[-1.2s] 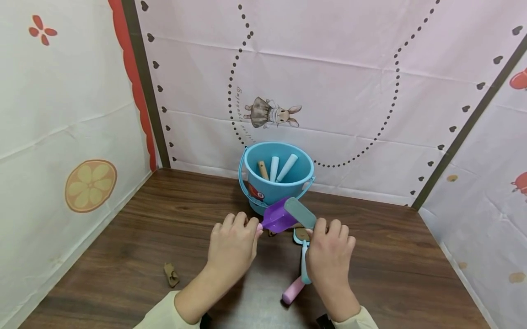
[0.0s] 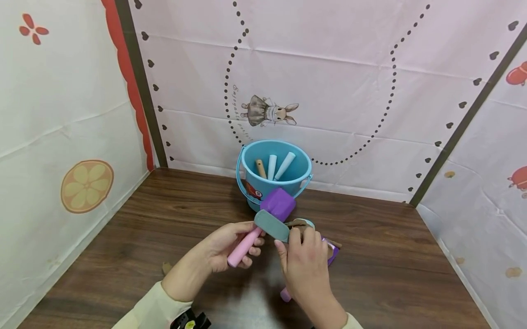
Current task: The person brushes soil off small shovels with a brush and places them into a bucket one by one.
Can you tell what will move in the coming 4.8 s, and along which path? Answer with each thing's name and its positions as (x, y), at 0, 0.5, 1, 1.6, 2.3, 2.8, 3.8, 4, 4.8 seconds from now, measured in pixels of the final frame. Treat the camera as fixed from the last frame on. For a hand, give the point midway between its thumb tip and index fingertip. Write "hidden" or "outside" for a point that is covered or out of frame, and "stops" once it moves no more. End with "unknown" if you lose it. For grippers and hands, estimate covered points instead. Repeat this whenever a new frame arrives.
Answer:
grey-green brush: (274, 227) (295, 215) (280, 224) (285, 220) (286, 220) (315, 207) (280, 224) (300, 212) (317, 207)
purple shovel with pink handle: (257, 231) (268, 232) (266, 235) stops
left hand: (251, 227) (255, 234) stops
right hand: (274, 239) (293, 228) (284, 233) (284, 233) (284, 233) (306, 222) (283, 234) (295, 228) (311, 223)

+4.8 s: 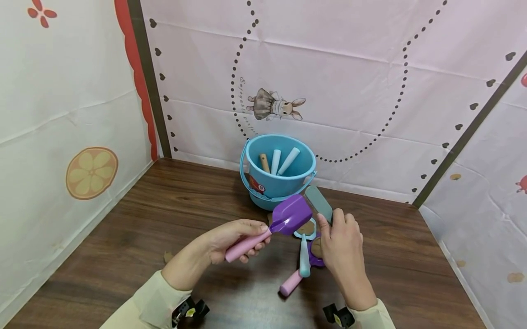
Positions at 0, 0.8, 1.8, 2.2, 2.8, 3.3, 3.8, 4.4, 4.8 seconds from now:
purple shovel with pink handle: (270, 231) (272, 187) (271, 169) (267, 167) (265, 163) (264, 159) stops
purple shovel with pink handle: (296, 277) (296, 277) (296, 277) (296, 277) (296, 277) (296, 277) (296, 277) (305, 274) (319, 262)
left hand: (257, 232) (258, 192) (257, 161) (256, 162) (266, 163) (254, 197) (261, 206) (287, 272) (291, 274)

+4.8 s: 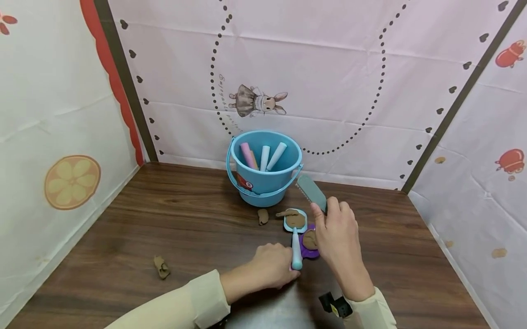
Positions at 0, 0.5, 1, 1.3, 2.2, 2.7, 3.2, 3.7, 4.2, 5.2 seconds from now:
grey-green brush: (314, 194) (314, 193) (319, 193) (321, 191) (293, 202) (287, 207) (276, 213) (288, 207) (294, 205) (290, 204)
purple shovel with pink handle: (302, 255) (296, 261) (286, 268) (278, 249) (257, 205) (258, 209) (260, 215) (264, 213) (263, 215) (260, 214)
brown soil clump: (310, 239) (317, 255) (309, 247) (304, 242) (274, 200) (285, 196) (287, 201) (287, 197) (277, 194) hidden
left hand: (282, 269) (280, 260) (262, 268) (255, 251) (239, 205) (241, 209) (247, 214) (249, 214) (247, 217) (244, 215)
right hand: (309, 210) (309, 210) (313, 208) (314, 207) (291, 218) (284, 222) (277, 223) (288, 218) stops

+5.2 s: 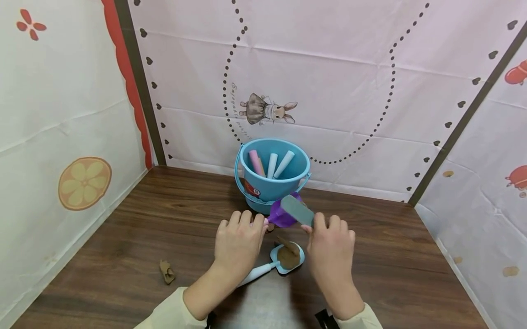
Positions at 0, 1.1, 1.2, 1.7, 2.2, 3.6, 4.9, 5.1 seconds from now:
grey-green brush: (299, 211) (280, 220) (283, 220) (294, 213) (310, 205) (322, 204) (318, 201) (302, 208)
purple shovel with pink handle: (269, 220) (264, 220) (264, 220) (264, 221) (266, 222) (267, 222) (270, 232) (271, 232)
brown soil clump: hidden (303, 207) (303, 207) (313, 199) stops
left hand: (253, 221) (249, 222) (249, 222) (248, 222) (250, 223) (250, 224) (260, 235) (260, 235)
right hand: (298, 225) (285, 232) (284, 232) (293, 228) (303, 223) (313, 220) (312, 220) (298, 225)

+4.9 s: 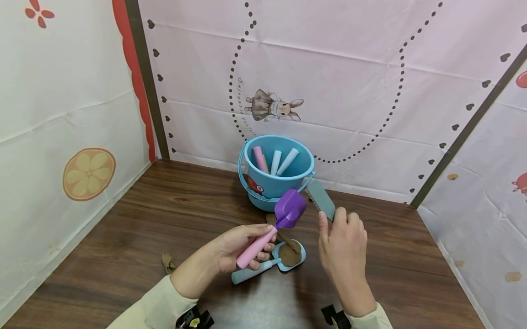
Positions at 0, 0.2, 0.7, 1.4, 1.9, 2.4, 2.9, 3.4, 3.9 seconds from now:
grey-green brush: (323, 200) (307, 206) (308, 208) (305, 208) (283, 221) (321, 203) (315, 204) (284, 222) (329, 202)
right hand: (316, 219) (302, 224) (303, 224) (301, 225) (287, 234) (311, 221) (307, 223) (286, 236) (322, 219)

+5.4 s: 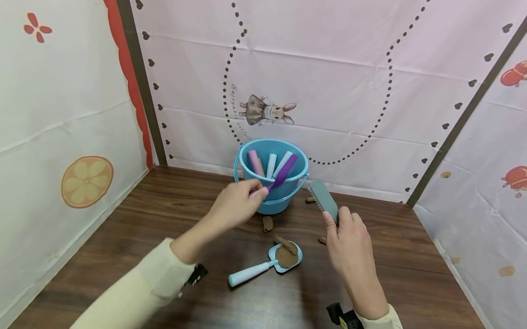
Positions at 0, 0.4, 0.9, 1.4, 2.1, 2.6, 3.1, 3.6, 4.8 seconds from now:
grey-green brush: (325, 201) (322, 203) (316, 204) (316, 204) (316, 204) (317, 203) (316, 202) (316, 202) (299, 211)
purple shovel with pink handle: (269, 188) (268, 170) (266, 172) (263, 174) (253, 162) stops
light blue shovel: (271, 264) (271, 264) (271, 264) (271, 264) (271, 264) (271, 264) (271, 264) (271, 262) (271, 223)
left hand: (255, 196) (252, 172) (252, 167) (253, 168) (242, 195) (240, 205) (250, 236) (251, 269) (253, 224)
right hand: (319, 218) (315, 219) (311, 221) (311, 220) (311, 220) (311, 220) (310, 220) (310, 220) (298, 229)

